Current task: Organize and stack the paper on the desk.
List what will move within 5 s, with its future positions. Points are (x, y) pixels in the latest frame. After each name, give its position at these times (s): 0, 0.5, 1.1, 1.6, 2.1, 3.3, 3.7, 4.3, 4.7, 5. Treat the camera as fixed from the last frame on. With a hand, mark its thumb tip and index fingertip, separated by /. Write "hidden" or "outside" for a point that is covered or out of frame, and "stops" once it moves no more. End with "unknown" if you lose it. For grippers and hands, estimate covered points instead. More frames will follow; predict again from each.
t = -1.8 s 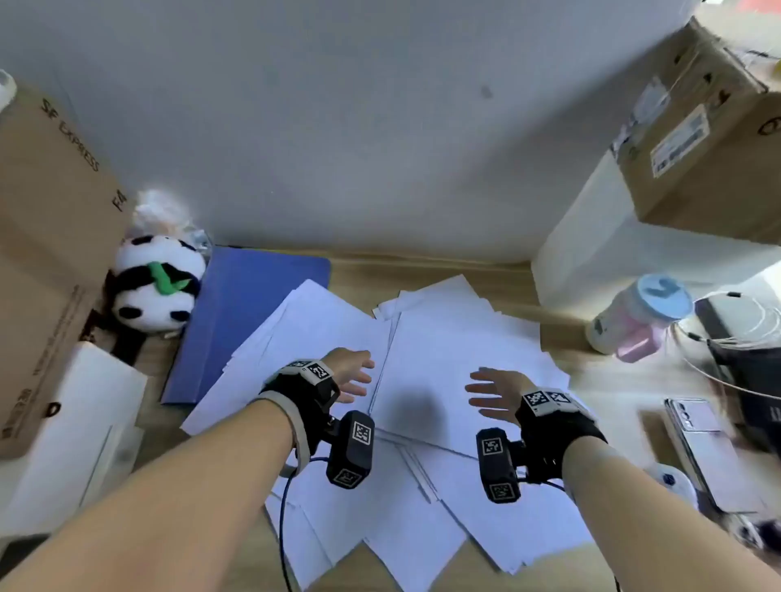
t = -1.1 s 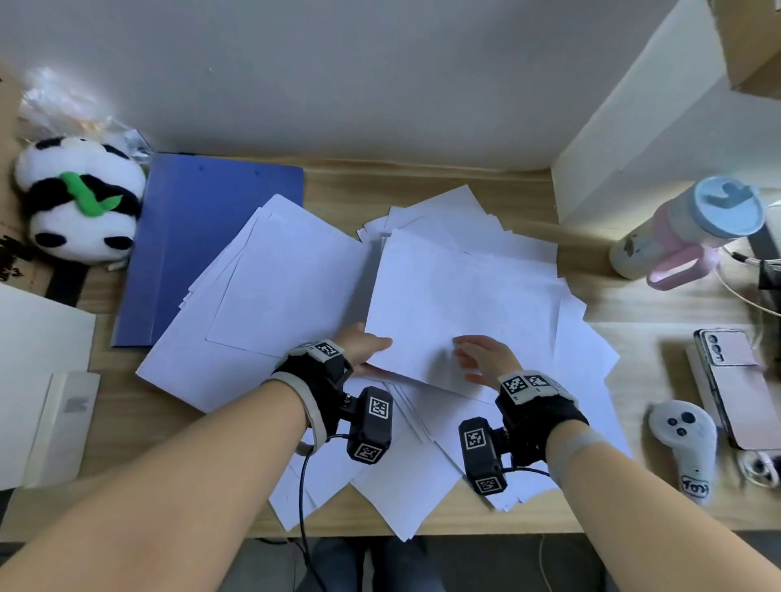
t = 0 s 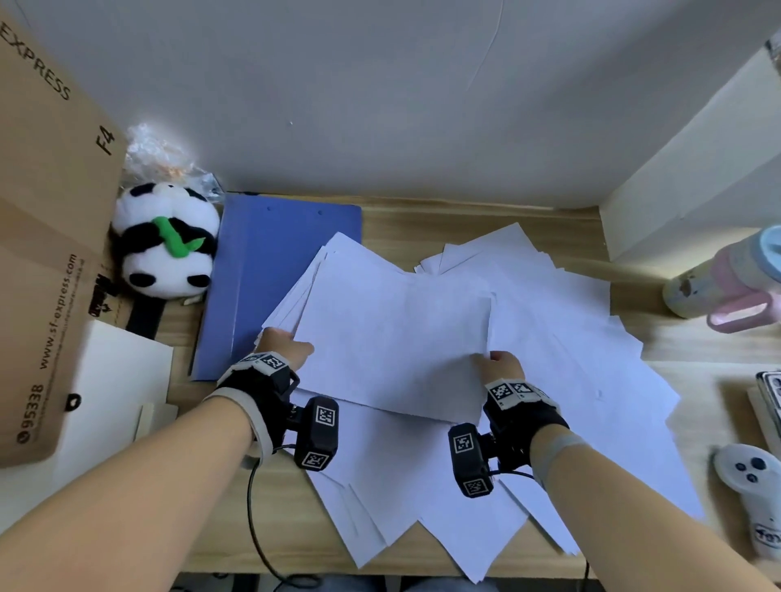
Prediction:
stack of white paper: (397, 336) (439, 304) (482, 376) (482, 366) (496, 366) (505, 322) (420, 346) (354, 346) (344, 350) (355, 353)
left hand: (307, 352)/(300, 354) (355, 317)/(353, 321) (435, 376)/(432, 375) (427, 392)/(434, 392) (445, 400)/(443, 398) (448, 352)/(438, 339) (354, 335)/(366, 323) (286, 332)/(281, 315) (298, 348)/(287, 341) (303, 356)/(301, 346)
right hand: (478, 359)/(474, 365) (493, 361)/(491, 356) (580, 394)/(583, 380) (560, 359)/(570, 354) (570, 398)/(556, 396) (550, 375)/(543, 363) (472, 370)/(462, 358) (403, 360)/(403, 368) (394, 366)/(393, 369) (402, 376)/(399, 370)

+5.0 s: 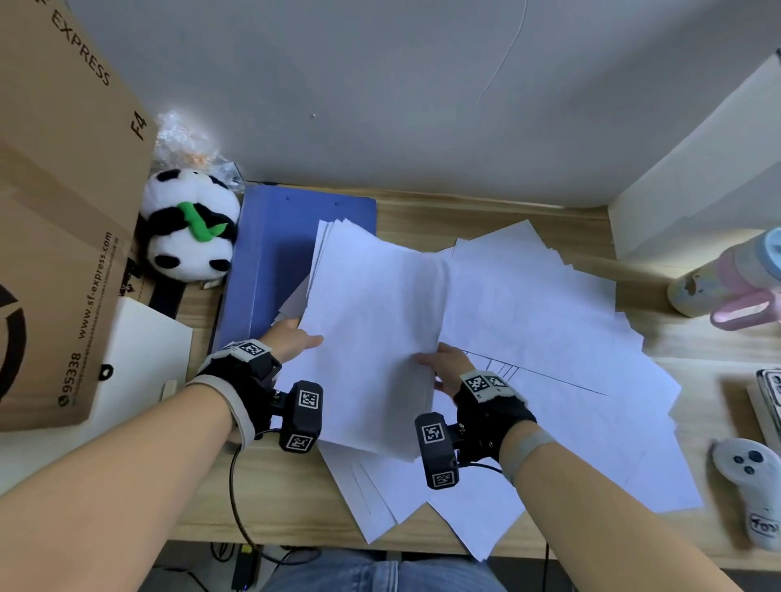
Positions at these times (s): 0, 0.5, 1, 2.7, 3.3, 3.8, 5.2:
stack of white paper: (370, 339) (441, 304) (487, 302) (426, 361) (453, 363) (493, 378) (541, 351)
left hand: (319, 341)/(317, 331) (382, 311)/(389, 304) (430, 320)/(424, 294) (391, 376)/(378, 370) (418, 372)/(396, 364) (463, 370)/(422, 359) (485, 367)/(489, 355)
right hand: (415, 363)/(411, 358) (485, 329)/(488, 315) (530, 306)/(537, 304) (578, 399)/(578, 396) (594, 449)/(599, 447) (622, 480)/(627, 499) (589, 398)/(591, 406)

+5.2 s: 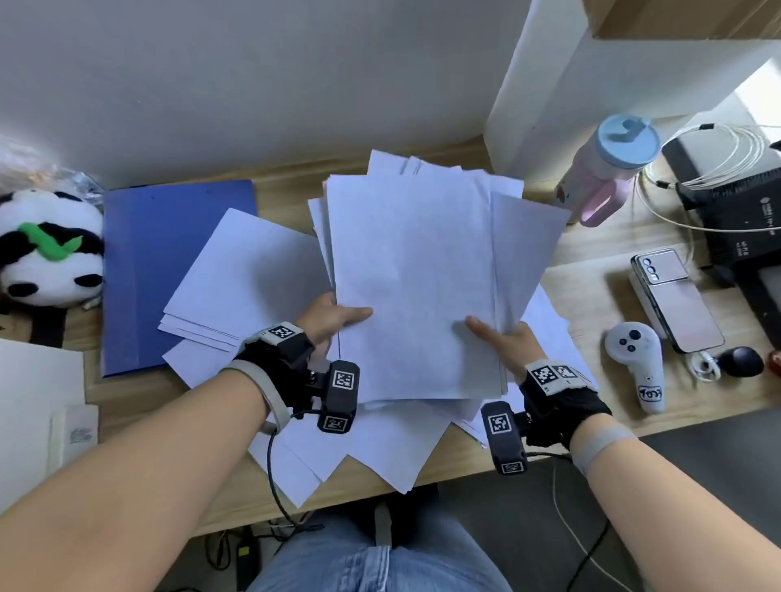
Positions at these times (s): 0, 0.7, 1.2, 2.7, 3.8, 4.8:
stack of white paper: (417, 287) (362, 240) (354, 252) (338, 373) (306, 331) (331, 364)
left hand: (369, 315)/(374, 303) (318, 272)/(310, 251) (307, 277)/(305, 279) (299, 380)/(275, 386) (260, 332)/(259, 325) (292, 353)/(288, 344)
right hand: (466, 319)/(474, 326) (397, 259)/(403, 244) (395, 266)/(401, 261) (466, 327)/(486, 305) (399, 365)/(396, 378) (390, 373)/(402, 395)

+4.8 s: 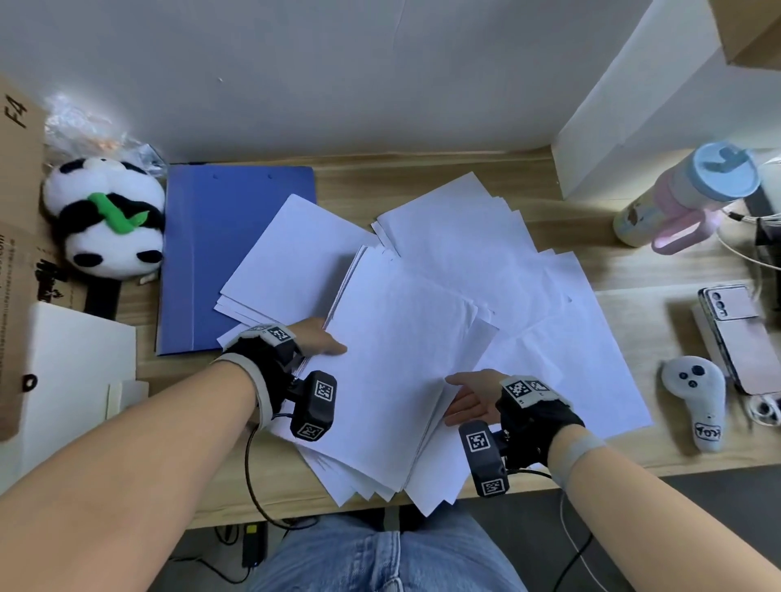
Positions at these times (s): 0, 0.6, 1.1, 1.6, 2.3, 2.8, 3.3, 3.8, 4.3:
stack of white paper: (384, 366) (435, 235) (435, 261) (439, 276) (442, 261) (430, 258) (405, 304) (408, 309) (421, 271)
fanned bunch of white sheets: (293, 266) (293, 266) (293, 266) (293, 266) (293, 266) (293, 266) (293, 266) (258, 265) (267, 278)
left hand: (348, 351)/(339, 341) (362, 286)/(369, 271) (384, 292)/(374, 268) (386, 302)/(377, 283) (399, 295)/(390, 277) (377, 277)/(376, 274) (321, 344)/(329, 350) (320, 322)/(318, 325) (289, 312)/(278, 324)
right hand: (443, 382)/(454, 406) (470, 290)/(474, 299) (467, 292)/(478, 280) (530, 204)/(532, 216) (552, 171)/(558, 159) (503, 227)/(502, 222) (470, 305)/(462, 307) (471, 311)/(467, 310) (477, 287)/(469, 284)

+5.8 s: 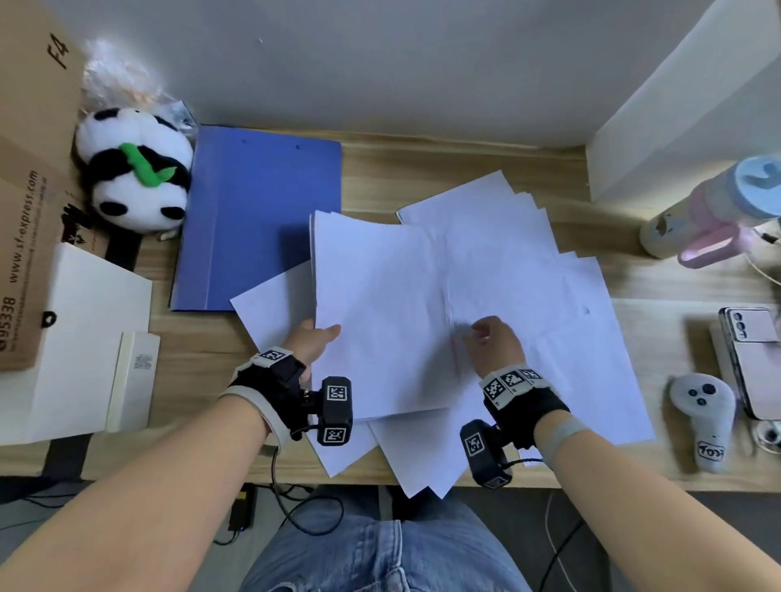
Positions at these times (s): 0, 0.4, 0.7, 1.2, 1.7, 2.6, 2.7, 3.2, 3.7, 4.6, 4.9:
stack of white paper: (381, 315) (346, 297) (351, 308) (350, 323) (379, 314) (418, 332) (423, 337) (436, 348) (420, 351) (386, 321) (371, 328)
left hand: (338, 327)/(328, 325) (300, 316)/(296, 308) (306, 327)/(301, 323) (321, 291)/(337, 320) (333, 342)/(323, 334) (349, 333)/(356, 326) (358, 336)/(365, 330) (377, 327)/(379, 322) (375, 350)/(375, 339) (347, 346)/(344, 338) (337, 308)/(359, 328)
right hand: (470, 335)/(474, 327) (460, 352)/(485, 313) (501, 319)/(495, 300) (371, 356)/(359, 331) (512, 329)/(528, 321) (537, 279)/(531, 297) (539, 299)/(525, 330) (537, 333)/(500, 341) (493, 297)/(493, 337) (502, 316)/(498, 302) (377, 310)/(375, 292)

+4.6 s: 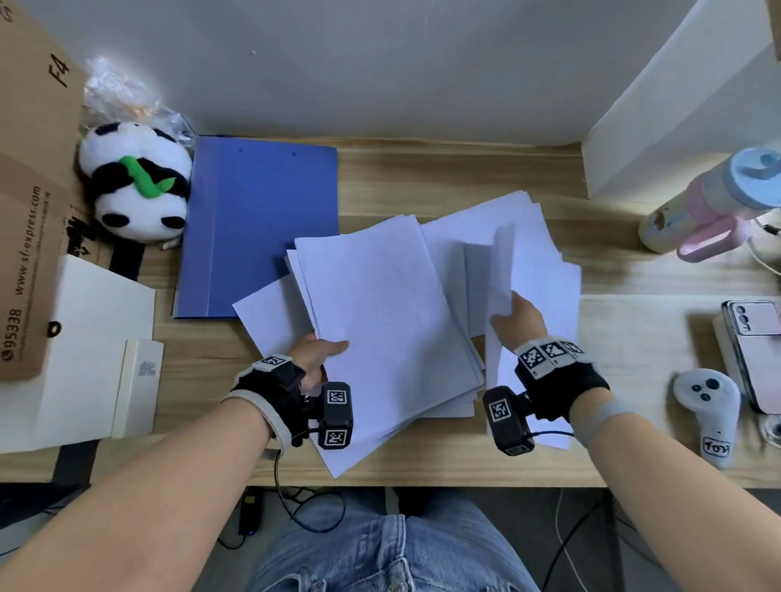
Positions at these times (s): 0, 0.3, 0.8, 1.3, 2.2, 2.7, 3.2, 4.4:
stack of white paper: (384, 323) (369, 331) (389, 325) (363, 344) (379, 319) (410, 322) (412, 327) (409, 358)
small bunch of white sheets: (500, 244) (500, 244) (500, 244) (500, 244) (500, 244) (519, 260) (542, 244) (454, 284)
left hand: (346, 349)/(344, 341) (335, 311)/(358, 331) (342, 354)/(342, 337) (302, 367)/(294, 375) (338, 315)/(329, 314) (377, 301)/(353, 307) (365, 329)/(354, 323) (327, 317)/(343, 336)
right hand: (499, 315)/(495, 301) (374, 313)/(372, 294) (447, 307)/(461, 303) (422, 317)/(419, 307) (470, 296)/(465, 308) (567, 301)/(580, 298) (544, 286)/(545, 283) (516, 243)/(504, 245)

